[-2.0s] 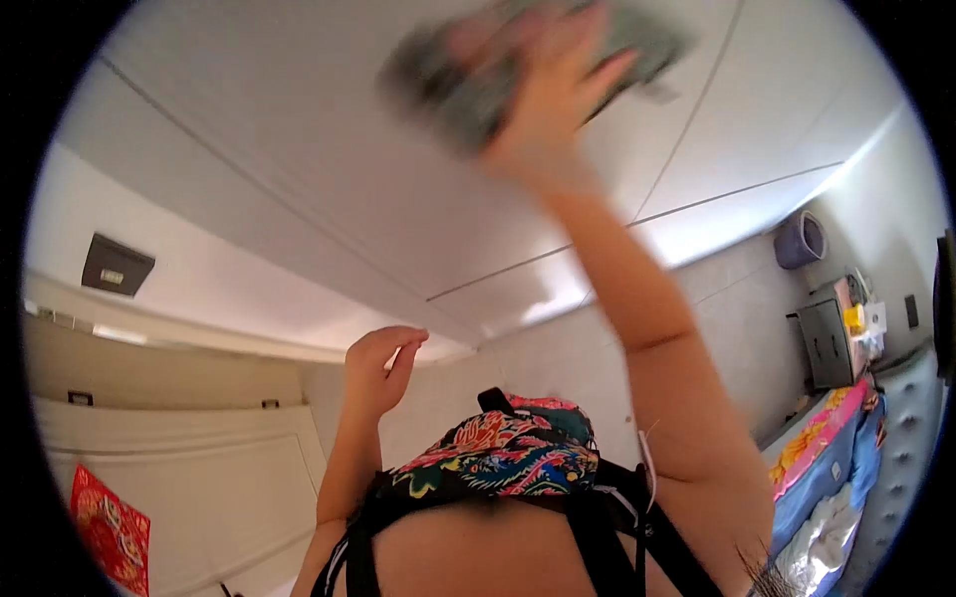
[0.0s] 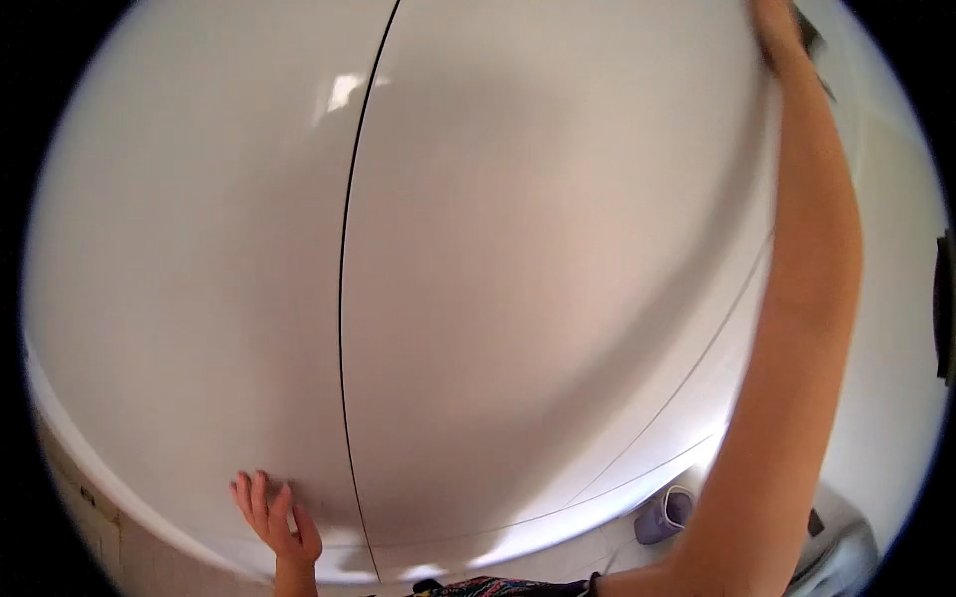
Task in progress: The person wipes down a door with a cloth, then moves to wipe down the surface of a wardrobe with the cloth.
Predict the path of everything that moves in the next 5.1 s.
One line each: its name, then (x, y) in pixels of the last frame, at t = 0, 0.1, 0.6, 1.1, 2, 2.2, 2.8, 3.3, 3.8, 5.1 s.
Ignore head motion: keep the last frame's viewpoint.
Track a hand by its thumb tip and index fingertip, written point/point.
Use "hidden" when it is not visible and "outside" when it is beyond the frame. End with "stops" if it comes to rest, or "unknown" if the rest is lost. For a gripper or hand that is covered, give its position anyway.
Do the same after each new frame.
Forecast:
grey-green cleaning cloth: (804, 37) (840, 125) (317, 223) (498, 227) (507, 346) (723, 154) (444, 488) (595, 336) (466, 506) (463, 500)
left hand: (298, 513)/(294, 494) (322, 523)/(319, 505) (261, 493)/(250, 476) (276, 493)/(267, 477) (290, 511)/(284, 497) (298, 513)/(292, 499) (296, 507)/(297, 495) (316, 504)/(318, 494) (323, 495)/(331, 485) (307, 504)/(312, 496)
right hand: (784, 18)/(782, 17) (833, 116)/(830, 120) (334, 231)/(299, 130) (447, 340)/(442, 270) (484, 406)/(464, 379) (673, 143)/(689, 108) (448, 494)/(420, 494) (597, 326)/(619, 305) (454, 503)/(449, 498) (481, 485)/(468, 472)

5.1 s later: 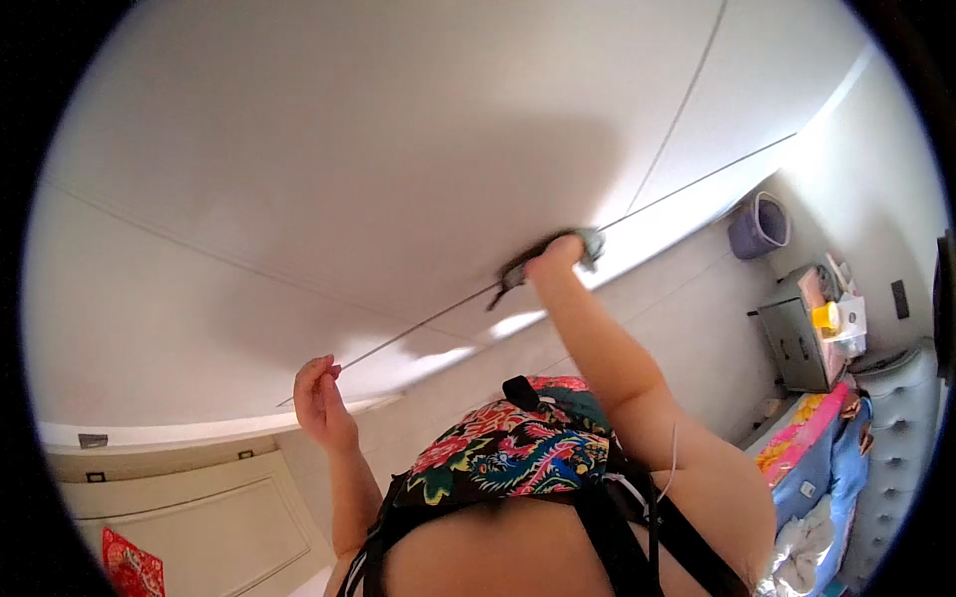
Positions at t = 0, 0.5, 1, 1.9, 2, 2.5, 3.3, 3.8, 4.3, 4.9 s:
grey-green cleaning cloth: (553, 251) (675, 105) hidden hidden hidden (748, 101) (852, 51) hidden (806, 96) hidden
left hand: (324, 377)/(322, 362) (606, 227)/(621, 215) (602, 232)/(617, 220) (721, 204)/(730, 194) (735, 191)/(742, 185) (800, 154)/(811, 147) (793, 117)/(801, 110) (814, 129)/(815, 117) (852, 116)/(852, 104) (851, 141)/(854, 129)
right hand: (571, 220)/(547, 206) (645, 138)/(650, 98) unknown

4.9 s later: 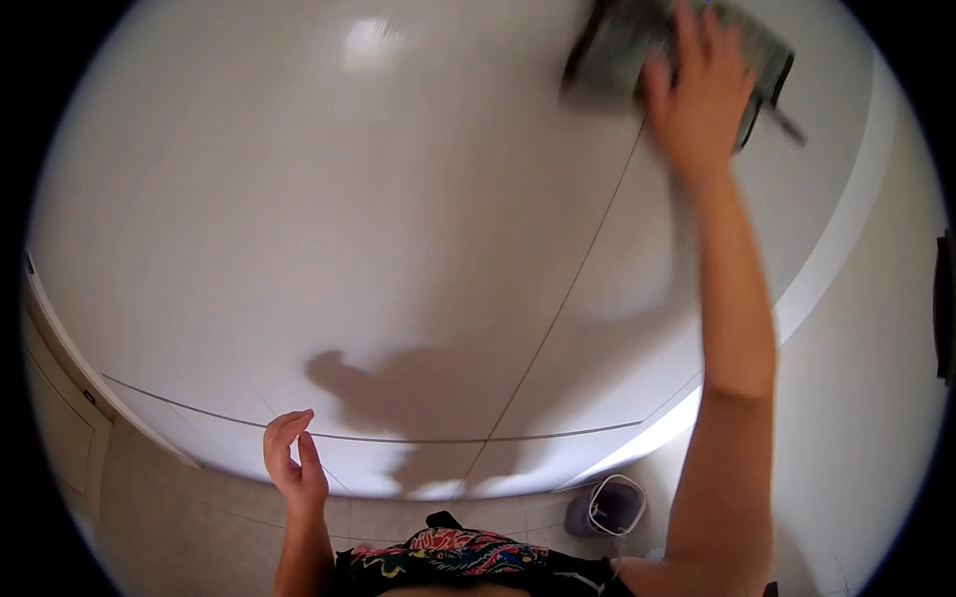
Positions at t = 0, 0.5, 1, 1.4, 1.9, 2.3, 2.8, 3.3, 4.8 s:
grey-green cleaning cloth: (672, 60) (475, 205) (860, 50) (743, 327) (800, 242) (690, 343) (553, 429) (716, 217) (726, 350)
left hand: (303, 432)/(306, 421) (296, 407)/(304, 398) (297, 382)/(286, 349) (314, 366)/(293, 330) (320, 370)/(301, 329) unknown
right hand: (648, 63)/(677, 7) (474, 228)/(445, 170) unknown

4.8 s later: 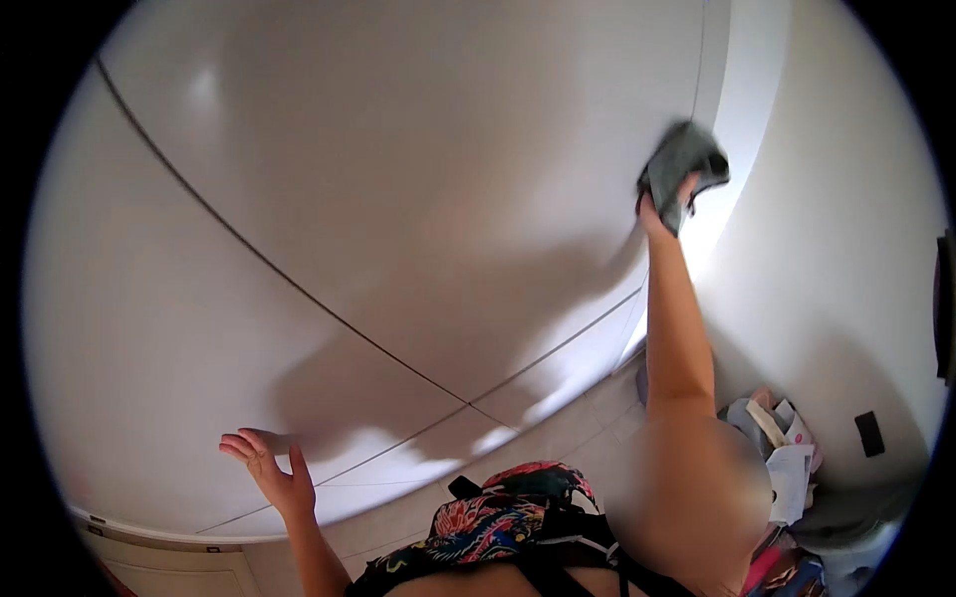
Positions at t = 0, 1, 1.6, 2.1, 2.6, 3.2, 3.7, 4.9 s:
grey-green cleaning cloth: (683, 169) (485, 380) (639, 286) (629, 300) (551, 356) (612, 317) (592, 331) (655, 249)
left hand: (285, 446)/(239, 426) (292, 443)/(246, 425) (297, 438)/(247, 423) (300, 439)/(249, 421) stops
right hand: (647, 170)/(667, 154) (470, 401)/(455, 380) (628, 272)/(629, 261) (618, 286)/(609, 277) (547, 345)/(538, 340) (582, 325)/(589, 321) (588, 317)/(578, 316) (638, 244)/(660, 240)

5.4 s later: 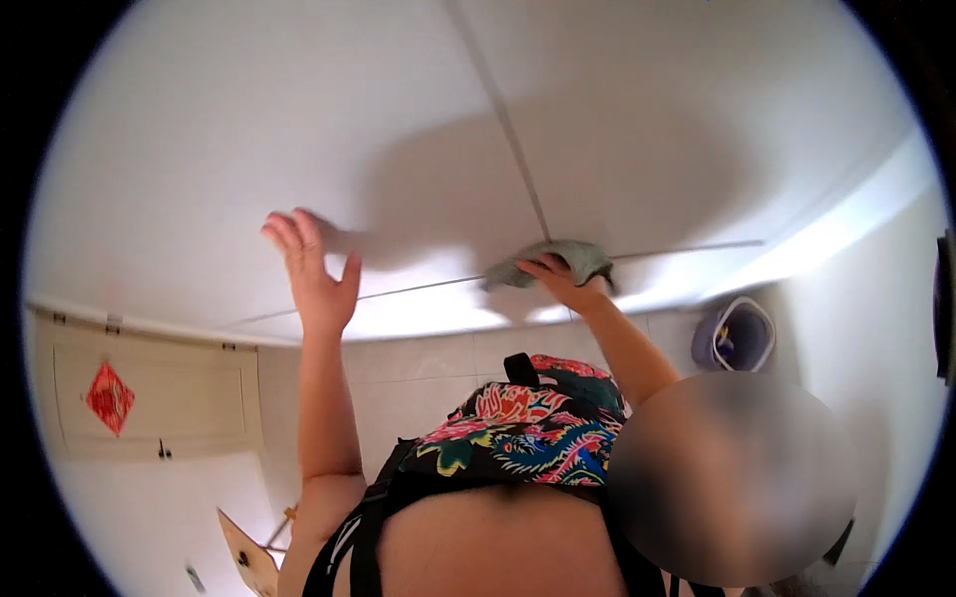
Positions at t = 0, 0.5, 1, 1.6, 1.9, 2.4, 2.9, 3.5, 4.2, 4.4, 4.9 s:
grey-green cleaning cloth: (556, 264) (572, 93) (459, 270) (293, 281) (481, 269) (410, 299) (338, 313) (264, 317) (227, 325) (233, 324) (296, 322)
left hand: (352, 252)/(297, 208) (308, 323)/(302, 309) (303, 426)/(300, 415) (294, 451)/(296, 443) (308, 475)/(307, 467) (305, 469)/(302, 461) (282, 463)/(281, 455) (250, 417)/(251, 412) (216, 409)/(218, 404) (212, 400)/(215, 392) (220, 391)/(224, 382)
right hand: (545, 291)/(533, 265) (510, 99)/(533, 16) (444, 286)/(448, 279) (297, 287)/(282, 284) (481, 281)/(468, 271) (404, 286)/(415, 267) (340, 312)/(326, 295) (270, 322)/(253, 314) (230, 327)/(221, 318) (232, 326)/(221, 320) (294, 322)/(295, 310)

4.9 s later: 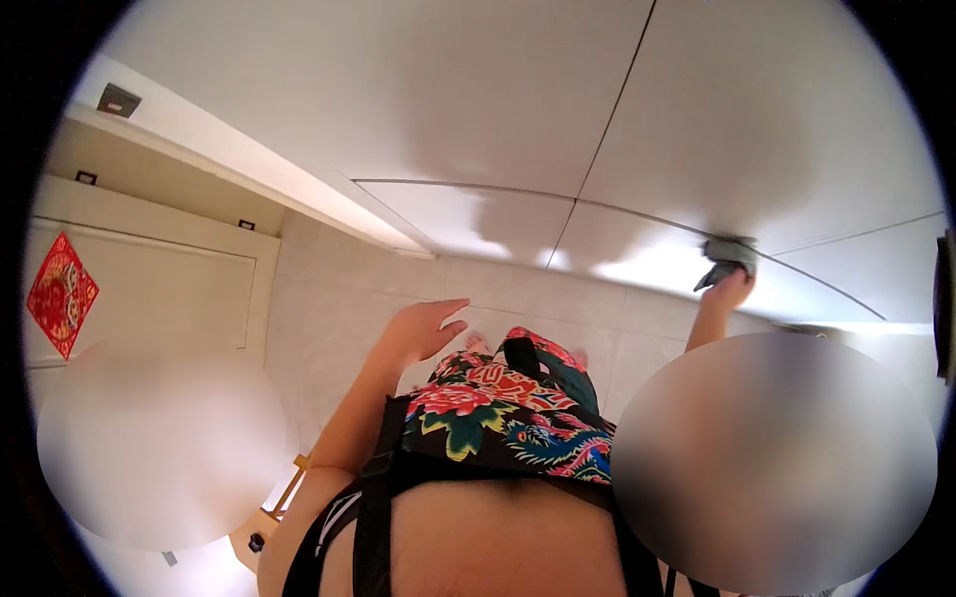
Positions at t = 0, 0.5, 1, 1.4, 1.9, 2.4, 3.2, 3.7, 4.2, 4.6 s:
grey-green cleaning cloth: (727, 260) (557, 180) (465, 175) (714, 228) (788, 248) (819, 278) (788, 265) (818, 274) (794, 273) (837, 295)
left hand: (458, 323)/(461, 298) (456, 343)/(453, 318) (423, 364)/(416, 345) (450, 298)/(450, 273) (431, 287)/(435, 262) (531, 297)/(522, 268) (595, 290)/(599, 267) (630, 299)/(633, 281) (761, 394)/(761, 372) (737, 405)/(734, 375)
right hand: (734, 260)/(741, 246) (578, 183)/(572, 169) (513, 162)/(491, 142) (742, 216)/(732, 189) (800, 251)/(793, 245) (829, 275)/(830, 275) (797, 261)/(802, 261) (832, 274)/(830, 273) (801, 276)/(805, 271) (845, 296)/(843, 294)

